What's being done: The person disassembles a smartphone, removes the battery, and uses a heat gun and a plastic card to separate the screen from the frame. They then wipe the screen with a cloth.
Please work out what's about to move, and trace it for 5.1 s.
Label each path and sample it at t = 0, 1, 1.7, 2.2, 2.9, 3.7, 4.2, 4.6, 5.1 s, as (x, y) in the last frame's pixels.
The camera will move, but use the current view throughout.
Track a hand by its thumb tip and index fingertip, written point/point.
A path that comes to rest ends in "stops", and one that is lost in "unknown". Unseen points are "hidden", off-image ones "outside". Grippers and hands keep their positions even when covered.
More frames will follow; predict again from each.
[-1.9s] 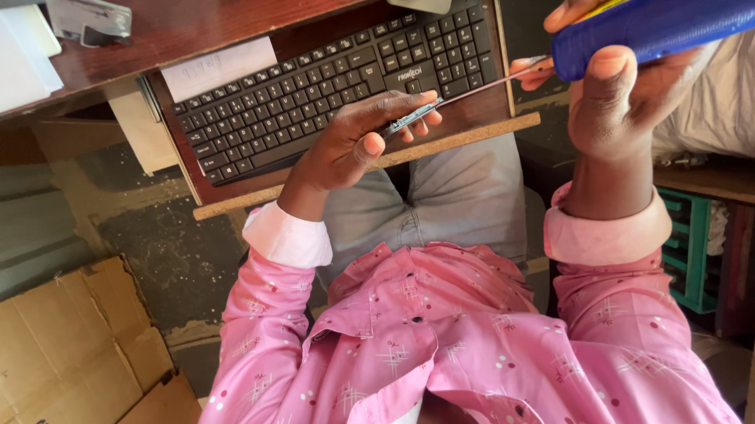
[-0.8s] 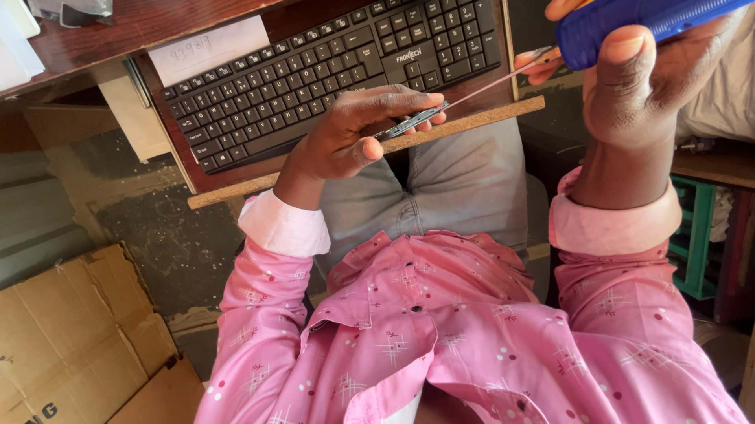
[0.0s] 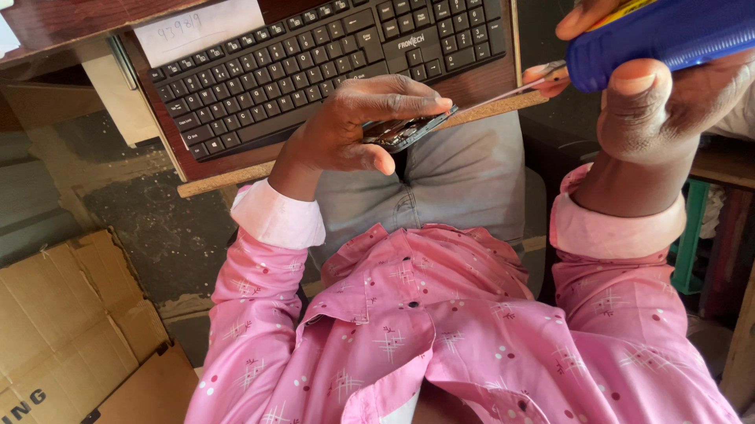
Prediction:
smartphone with cracked screen: (407, 130) (410, 89) (416, 92) (420, 98) (420, 95) (409, 81) stops
blue electric rotary tool with metal rod: (661, 38) (631, 101) (619, 55) (615, 45) (595, 42) (559, 229) (558, 228) (528, 231) (588, 167)
left hand: (382, 178)/(440, 106) (432, 117)/(406, 85) (421, 103)/(410, 83) (411, 107)/(415, 92) (414, 99)/(409, 89) (396, 79)/(391, 77) stops
right hand: (633, 97)/outside (505, 129)/(608, 17) (524, 109)/(615, 6) (540, 113)/(609, 18) (509, 127)/(545, 44) (475, 229)/(564, 178) (468, 220)/(562, 174) (453, 222)/(527, 186) (481, 157)/(636, 46)

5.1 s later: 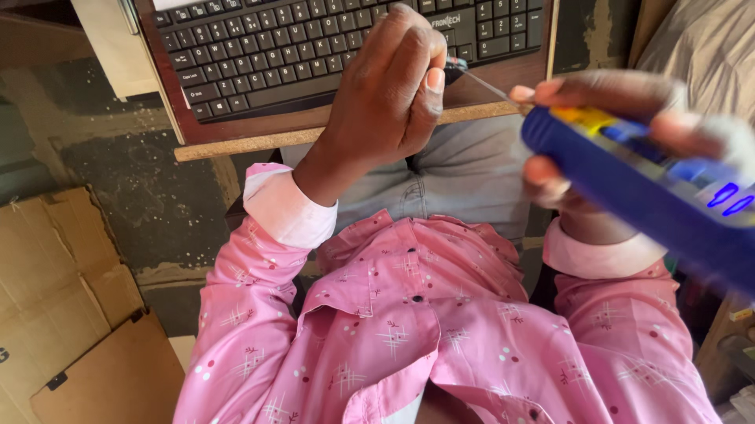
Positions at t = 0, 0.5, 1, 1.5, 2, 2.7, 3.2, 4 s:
smartphone with cracked screen: (452, 68) (451, 67) (447, 56) (451, 70) (452, 78) (453, 87) (445, 84) (440, 82)
blue electric rotary tool with metal rod: (649, 188) (666, 143) (555, 246) (676, 78) (647, 165) (624, 11) (658, 44) (634, 35)
left hand: (438, 69)/(435, 60) (437, 69)/(436, 57) (430, 63)/(429, 55) (438, 71)/(432, 66) (441, 78)/(438, 71) (444, 94)/(443, 77) (450, 93)/(438, 75) (440, 83)/(428, 74)
right hand: (524, 162)/(733, 64) (534, 145)/(739, 47) (476, 215)/(564, 202) (599, 106)/outside (526, 144)/(609, 65) (528, 68)/outside (512, 93)/(566, 16) (471, 104)/(521, 33)

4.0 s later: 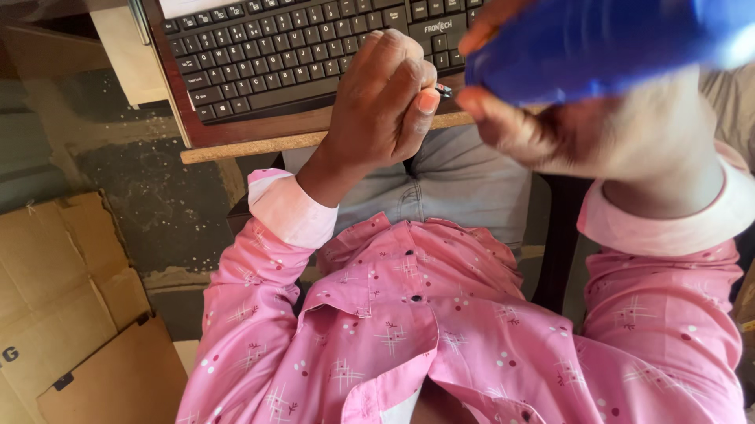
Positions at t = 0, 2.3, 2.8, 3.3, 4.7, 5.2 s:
smartphone with cracked screen: (440, 91) hidden (412, 90) (415, 89) (411, 87) (403, 90)
dark thin plastic cards: hidden outside outside outside (455, 82) (446, 124)
left hand: (439, 92)/(429, 84) (405, 82)/(391, 79) (409, 76)/(396, 79) (410, 79)/(401, 76) (402, 76)/(403, 68) (397, 75)/(400, 68)

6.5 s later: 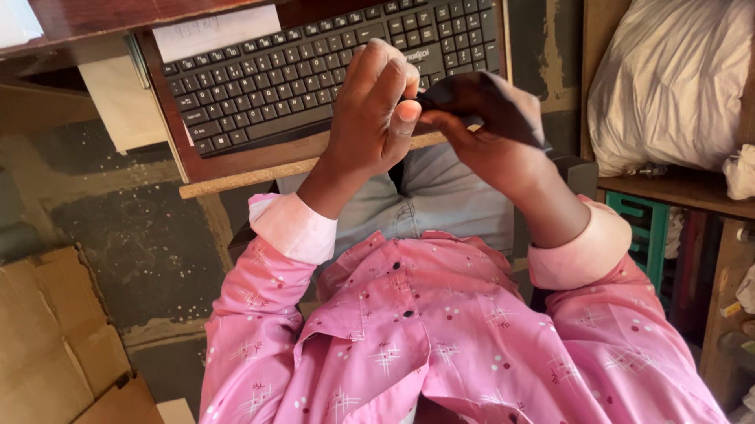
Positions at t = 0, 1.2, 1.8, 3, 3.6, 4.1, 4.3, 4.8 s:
smartphone with cracked screen: (422, 101) (422, 103) (413, 101) (396, 97) (416, 114) (427, 116) (430, 117) (433, 119)
dark thin plastic cards: (486, 108) (463, 145) (453, 133) (489, 123) (506, 118) (517, 123) (515, 122) (510, 103)
left hand: (416, 107)/(405, 93) (415, 100)/(404, 90) (407, 95)/(399, 87) (421, 137)/(358, 59) (410, 139)/(394, 79) (402, 138)/(409, 84) (396, 138)/(412, 83) (400, 145)/(416, 92)
right hand: (425, 116)/(436, 94) (452, 133)/(446, 105) (430, 114)/(438, 107) (442, 121)/(445, 105) (459, 122)/(473, 113) (469, 123)/(487, 115) (467, 117)/(485, 108) (472, 113)/(487, 98)

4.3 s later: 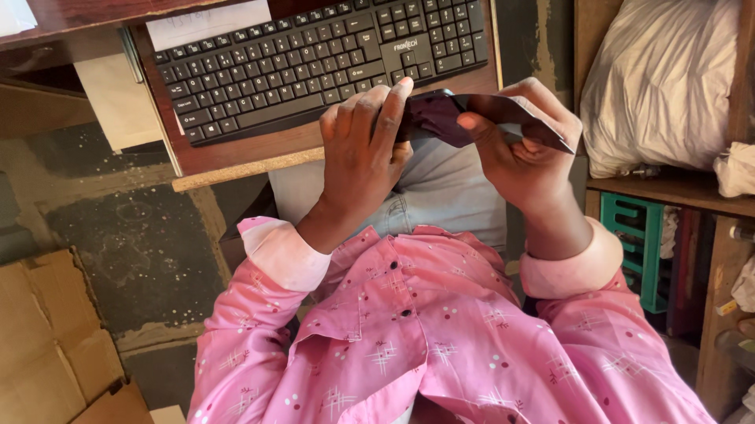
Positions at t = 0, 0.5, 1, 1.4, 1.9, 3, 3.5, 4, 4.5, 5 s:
smartphone with cracked screen: (425, 115) (428, 118) (429, 125) (420, 114) (422, 119) (351, 123) (341, 129) (343, 134) (343, 132) (348, 136)
dark thin plastic cards: (507, 118) (502, 99) (473, 91) (468, 79) (437, 102) (484, 65) (460, 98) (439, 99) (426, 92) (431, 116)
left hand: (391, 136)/(406, 81) (396, 144)/(410, 90) (391, 149)/(407, 95) (381, 140)/(397, 83) (386, 144)/(408, 91) (190, 132)/(294, 73) (224, 97)/(297, 82) (248, 105)/(300, 82) (251, 101)/(300, 78) (273, 104)/(324, 86)
right hand: (460, 114)/(477, 105) (465, 110)/(479, 94) (456, 114)/(468, 102) (454, 95)/(467, 84) (468, 92)/(452, 90) (456, 114)/(450, 101) (439, 124)/(446, 104) (427, 127)/(430, 111) (417, 123)/(418, 110) (410, 128)/(417, 118)

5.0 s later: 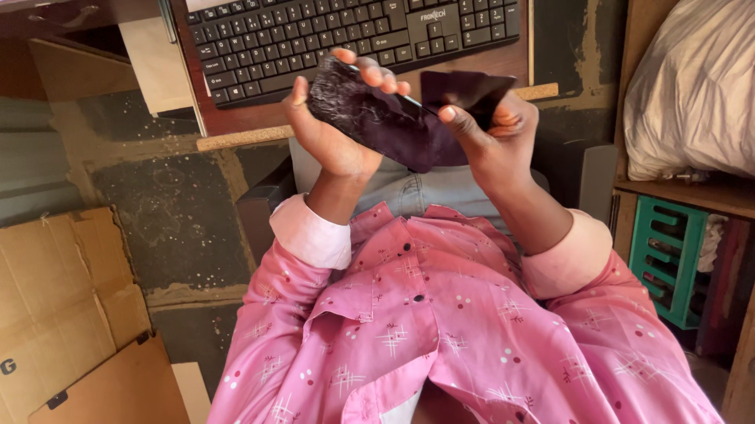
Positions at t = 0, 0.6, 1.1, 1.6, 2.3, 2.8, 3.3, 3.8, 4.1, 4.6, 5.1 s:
smartphone with cracked screen: (375, 115) (390, 123) (401, 131) (375, 112) (396, 70) (387, 66) (446, 153) (432, 173) (428, 178) stops
dark thin plastic cards: (462, 100) (462, 91) (452, 84) (493, 90) (509, 74) (493, 64) (515, 101) (490, 132) (470, 145) (482, 163) (531, 117)
left hand: (303, 78)/(355, 62) (315, 76)/(369, 71) (338, 85)/(388, 77) (296, 70)/(350, 57) (301, 70)/(332, 33) (306, 72)/(332, 30) (379, 113)/(441, 99) (406, 161)/(455, 156) (406, 164)/(439, 150) (399, 175)/(436, 146) (388, 173)/(427, 130)
right hand: (440, 111)/(448, 101) (443, 113)/(445, 100) (437, 114)/(440, 107) (471, 109)/(475, 102) (472, 108)/(498, 72) (459, 101)/(483, 53) (502, 150)/(496, 96) (485, 135)/(494, 119) (484, 137)/(488, 141) (508, 147)/(499, 141) (524, 126)/(553, 100)

